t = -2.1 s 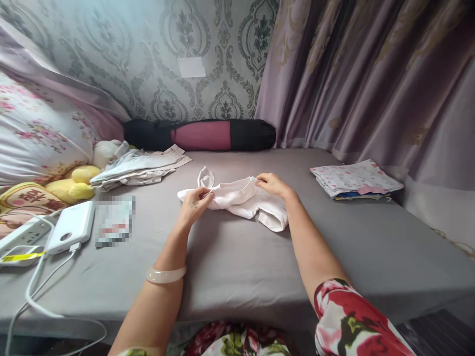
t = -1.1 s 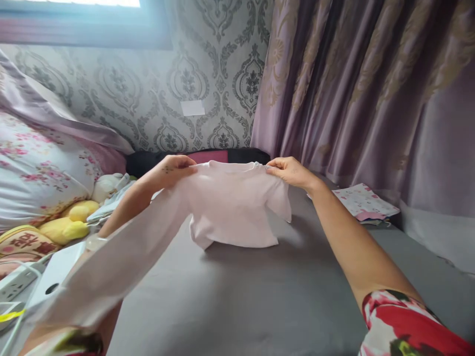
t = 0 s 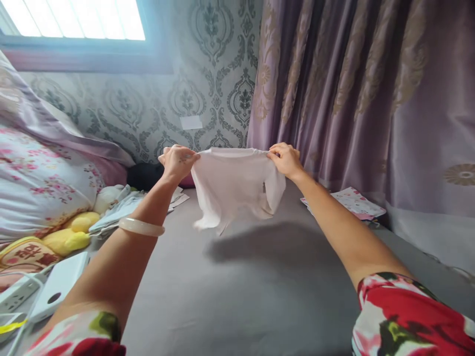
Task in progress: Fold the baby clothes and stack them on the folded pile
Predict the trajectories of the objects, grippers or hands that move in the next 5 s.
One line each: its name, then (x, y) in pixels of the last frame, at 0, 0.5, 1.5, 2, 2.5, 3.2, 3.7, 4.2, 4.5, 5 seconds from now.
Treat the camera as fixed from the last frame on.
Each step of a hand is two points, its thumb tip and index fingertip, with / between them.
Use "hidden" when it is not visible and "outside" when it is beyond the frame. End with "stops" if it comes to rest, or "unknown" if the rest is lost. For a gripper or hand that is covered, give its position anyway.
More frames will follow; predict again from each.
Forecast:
white long-sleeved baby shirt: (234, 182) (233, 183) (232, 190) (233, 186) (232, 186) (232, 197) (235, 243) (237, 252) (236, 250) (234, 244)
left hand: (201, 158)/(196, 159) (200, 165)/(196, 167) (212, 163)/(209, 164) (210, 157)/(206, 160) (203, 155)/(203, 156) (186, 159)/(185, 154) (206, 200)/(207, 202) (214, 210)/(213, 210) (213, 208)/(213, 210) (215, 205)/(213, 207)
right hand: (264, 152)/(265, 157) (267, 159)/(265, 164) (262, 159)/(260, 163) (262, 156)/(263, 160) (263, 153)/(262, 154) (286, 157)/(280, 154) (258, 197)/(256, 196) (253, 207)/(252, 206) stops

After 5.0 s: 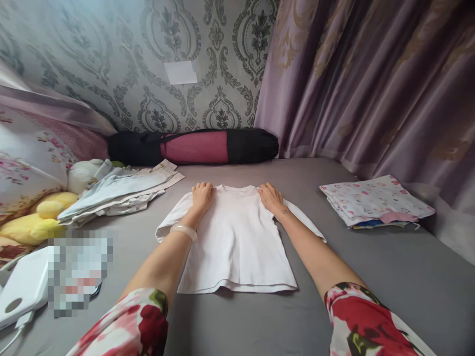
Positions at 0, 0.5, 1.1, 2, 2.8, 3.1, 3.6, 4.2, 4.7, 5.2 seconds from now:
left hand: (215, 189)/(213, 189) (216, 189)/(209, 191) (234, 215)/(235, 207) (290, 279)/(286, 277) (293, 286)/(290, 282) (291, 279)/(288, 281) (299, 285)/(292, 290) (280, 268)/(271, 246) (287, 271)/(283, 250) (286, 269)/(286, 255)
right hand: (260, 190)/(259, 190) (250, 189)/(256, 188) (288, 196)/(287, 205) (308, 206)/(308, 206) (288, 198)/(284, 199) (283, 216)/(272, 216) (280, 213)/(274, 217) (250, 201)/(252, 194) (265, 191)/(263, 189) (262, 195)/(259, 188)

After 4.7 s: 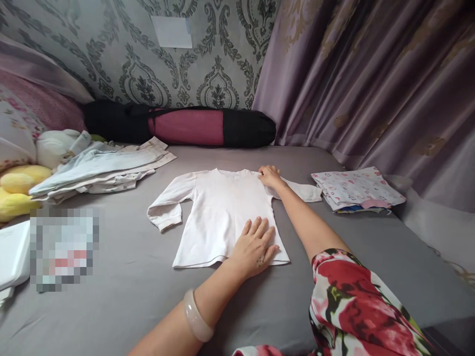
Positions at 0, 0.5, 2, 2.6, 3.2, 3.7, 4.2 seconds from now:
left hand: (277, 248)/(274, 230) (276, 245)/(277, 234) (179, 225)/(173, 228) (159, 213)/(156, 215) (153, 178)/(152, 168) (151, 179)/(140, 175) (140, 175)/(142, 169)
right hand: (259, 176)/(258, 174) (257, 179)/(254, 173) (232, 237)/(232, 216) (202, 195)/(204, 185) (198, 188)/(201, 179) stops

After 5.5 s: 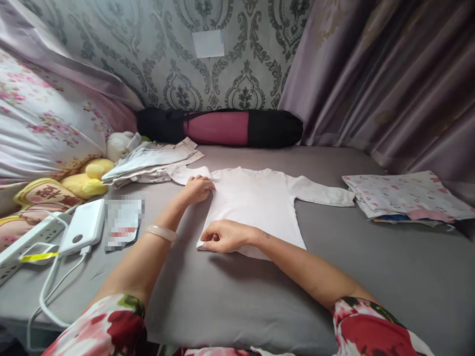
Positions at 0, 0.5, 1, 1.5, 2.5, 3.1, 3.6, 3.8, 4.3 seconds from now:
left hand: (207, 190)/(214, 191) (251, 194)/(250, 186) (244, 176)/(238, 169) (243, 178)/(238, 171) (243, 178)/(237, 171) (243, 178)/(237, 171) (243, 178)/(239, 172) (249, 181)/(249, 175) (290, 194)/(289, 185)
right hand: (204, 248)/(206, 252) (255, 199)/(257, 190) (265, 180)/(270, 172) (270, 184)/(275, 175) (324, 192)/(333, 192) (330, 194)/(334, 192) (322, 191)/(333, 181) (322, 194)/(328, 185) (325, 191)/(339, 184)

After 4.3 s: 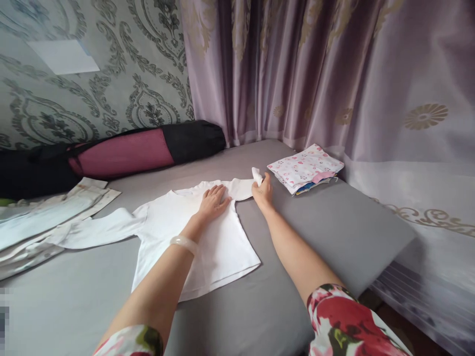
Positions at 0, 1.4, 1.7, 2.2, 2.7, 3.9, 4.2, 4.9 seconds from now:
left hand: (230, 198)/(228, 189) (230, 199)/(223, 179) (192, 198)/(190, 190) (165, 200)/(174, 203) (169, 202)/(171, 198) (174, 209)/(180, 205) stops
right hand: (257, 184)/(265, 173) (228, 175)/(228, 166) (216, 180)/(220, 168) (180, 222)/(176, 208) (170, 226)/(165, 226) (223, 184)/(218, 180) (195, 198)/(196, 189) (211, 197)/(221, 185)

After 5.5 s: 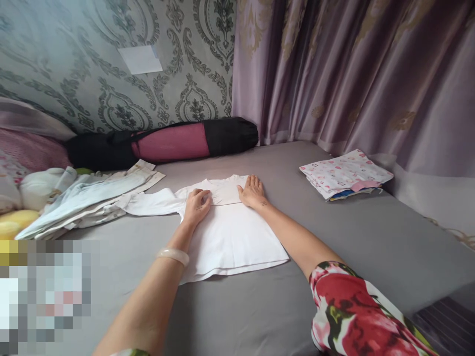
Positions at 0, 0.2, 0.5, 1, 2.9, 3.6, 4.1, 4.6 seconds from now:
left hand: (209, 198)/(212, 194) (208, 198)/(212, 193) (205, 197)/(211, 193) (208, 196)/(209, 195) (198, 199)/(201, 193) (166, 198)/(169, 190) (136, 213)/(134, 208) (137, 215)/(115, 213)
right hand: (239, 185)/(249, 176) (239, 186)/(250, 177) (239, 186)/(251, 177) (227, 187)/(233, 177) unknown

